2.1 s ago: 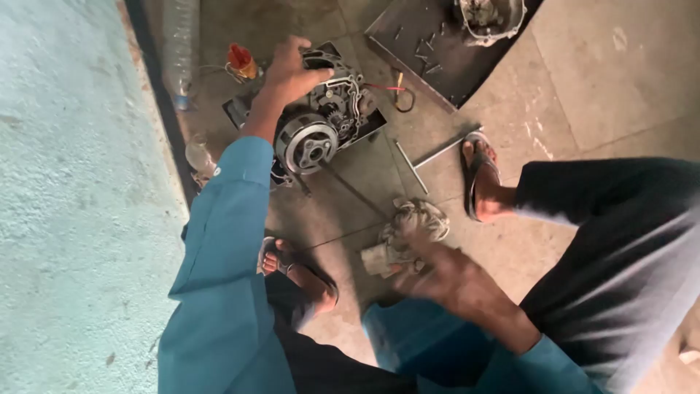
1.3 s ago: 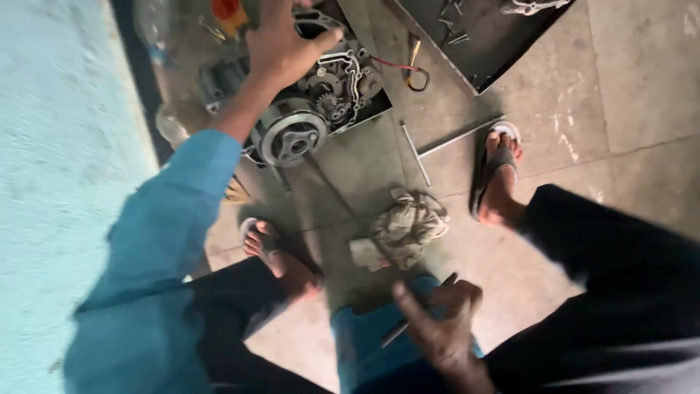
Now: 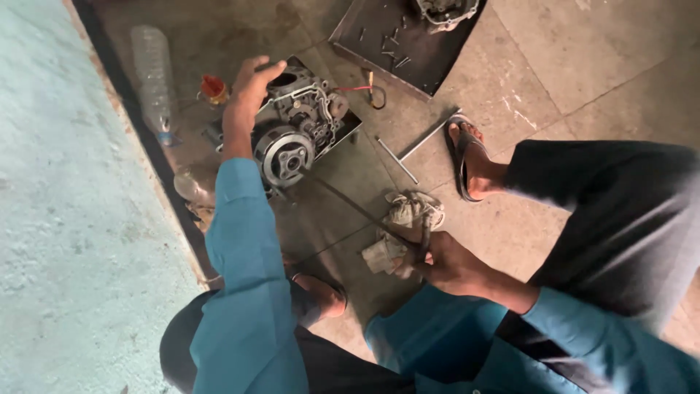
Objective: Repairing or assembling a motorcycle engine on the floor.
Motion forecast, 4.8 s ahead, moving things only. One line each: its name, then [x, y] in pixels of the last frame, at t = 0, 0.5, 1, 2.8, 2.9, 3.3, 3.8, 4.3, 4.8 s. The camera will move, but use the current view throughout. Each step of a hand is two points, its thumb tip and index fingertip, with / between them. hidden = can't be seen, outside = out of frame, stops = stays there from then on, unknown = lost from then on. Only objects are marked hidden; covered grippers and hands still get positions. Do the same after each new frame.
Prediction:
long dark T-handle socket wrench: [370, 217] [379, 209] [375, 205] [368, 215] [360, 215] [369, 234] [377, 214] [374, 219] [377, 211]
left hand: [283, 64]/[265, 59] [285, 68]/[267, 60] [291, 65]/[270, 58] [296, 66]/[277, 61] [295, 66]/[281, 69] [300, 66]/[286, 66] [298, 66]/[282, 62] stops
right hand: [410, 267]/[386, 225] [451, 218]/[482, 192] [433, 247]/[422, 212] [426, 264]/[415, 233] [437, 266]/[414, 239] [450, 270]/[455, 240] [421, 276]/[439, 250] [445, 236]/[458, 202] [440, 269]/[429, 237]

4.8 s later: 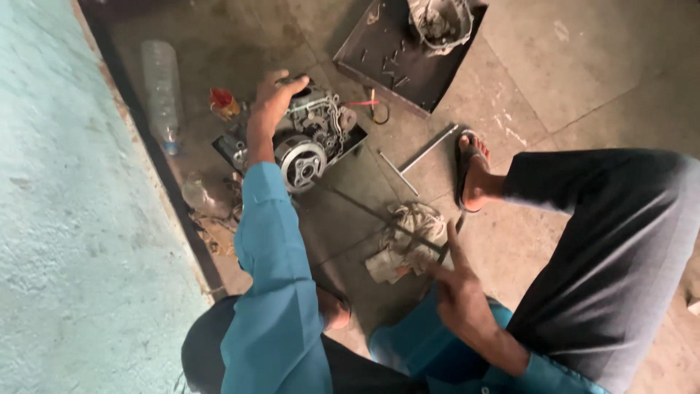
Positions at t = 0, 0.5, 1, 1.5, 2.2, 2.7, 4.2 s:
long dark T-handle socket wrench: [385, 220] [388, 215] [374, 235] [379, 217] [379, 230] [381, 219] [381, 225]
right hand: [448, 275]/[436, 244] [441, 259]/[447, 227] [438, 270]/[472, 235] [434, 275]/[415, 249] [449, 253]/[474, 217] [422, 314]/[398, 280] [440, 257]/[423, 238]

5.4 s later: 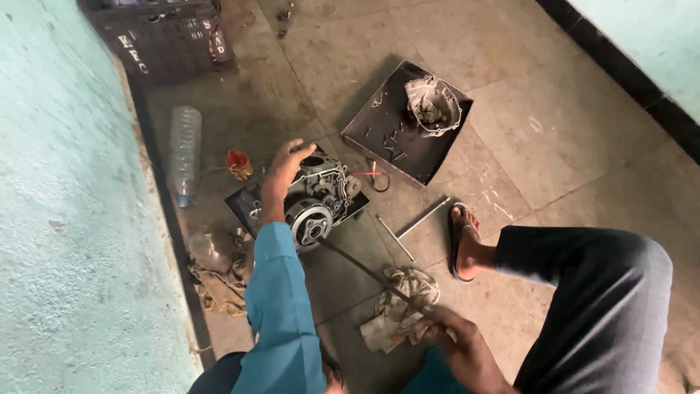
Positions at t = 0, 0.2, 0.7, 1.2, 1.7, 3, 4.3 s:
long dark T-handle socket wrench: [381, 279] [385, 284] [410, 290] [365, 292] hidden hidden hidden
right hand: [442, 334]/[424, 304] [436, 336]/[427, 325] [461, 318]/[453, 315] [385, 258]/[384, 263] [332, 226]/[329, 246] [325, 229]/[324, 239] [325, 233]/[322, 243]

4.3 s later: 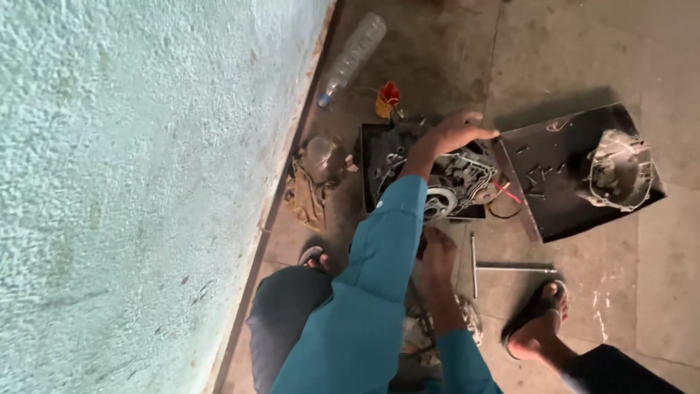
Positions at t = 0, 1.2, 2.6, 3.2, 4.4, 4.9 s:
left hand: [496, 134]/[481, 118] [499, 135]/[483, 116] [499, 137]/[482, 118] [498, 137]/[481, 118] [483, 143]/[470, 127] [453, 140]/[458, 132]
right hand: [428, 226]/[419, 232] [428, 232]/[430, 227] [438, 224]/[426, 230] [434, 225]/[425, 231] [538, 273]/[538, 266] [514, 249]/[519, 250]

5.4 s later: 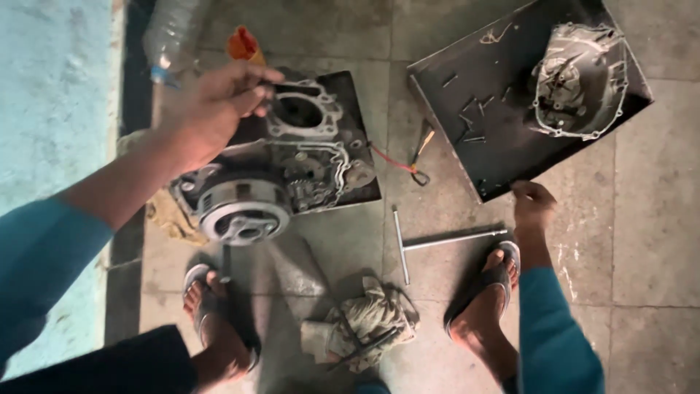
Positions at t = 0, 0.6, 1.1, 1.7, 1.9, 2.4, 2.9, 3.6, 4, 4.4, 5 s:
long dark T-handle socket wrench: [337, 306] [337, 306] [321, 283] [310, 329] [298, 349] outside outside outside outside outside outside
left hand: [259, 91]/[273, 77] [298, 75]/[297, 62] [313, 62]/[310, 56] [346, 70]/[339, 35] [352, 87]/[340, 59] [352, 91]/[344, 64] [348, 99]/[341, 65] [335, 109]/[332, 69] stops
right hand: [511, 188]/[514, 185] [364, 286]/[370, 275] [355, 305]/[370, 284] [398, 315]/[373, 307] outside/[421, 380] outside outside outside outside outside outside

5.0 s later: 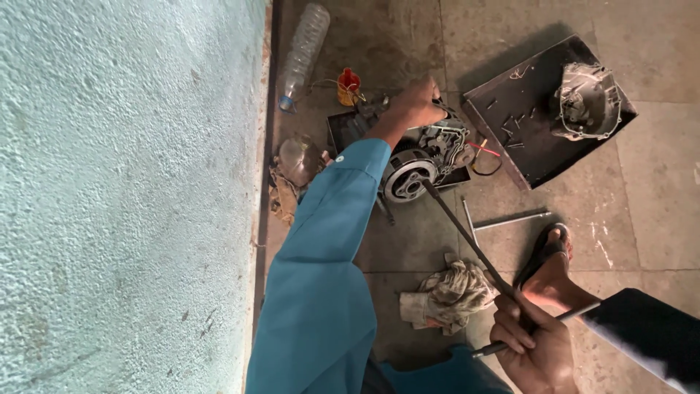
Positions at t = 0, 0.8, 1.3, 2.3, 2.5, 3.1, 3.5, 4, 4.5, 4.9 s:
long dark T-handle socket wrench: [477, 252] [479, 249] [480, 249] [475, 265] [483, 268] [499, 268] [487, 272] [482, 264] [481, 267] [509, 265]
left hand: [438, 114]/[434, 92] [440, 101]/[421, 72] [439, 96]/[422, 73] [435, 94]/[412, 76] [432, 104]/[442, 81] [436, 98]/[453, 82] [443, 95]/[427, 81] [431, 107]/[418, 83] [427, 104]/[416, 88] [432, 100]/[422, 88]
right hand: [524, 296]/[510, 296] [513, 304]/[493, 279] [516, 307]/[498, 281] [605, 335]/[584, 303] [541, 332]/[518, 298] [554, 346]/[657, 300] [546, 316]/[514, 304] [526, 335]/[505, 281] [512, 321]/[481, 281] [532, 320]/[600, 298]

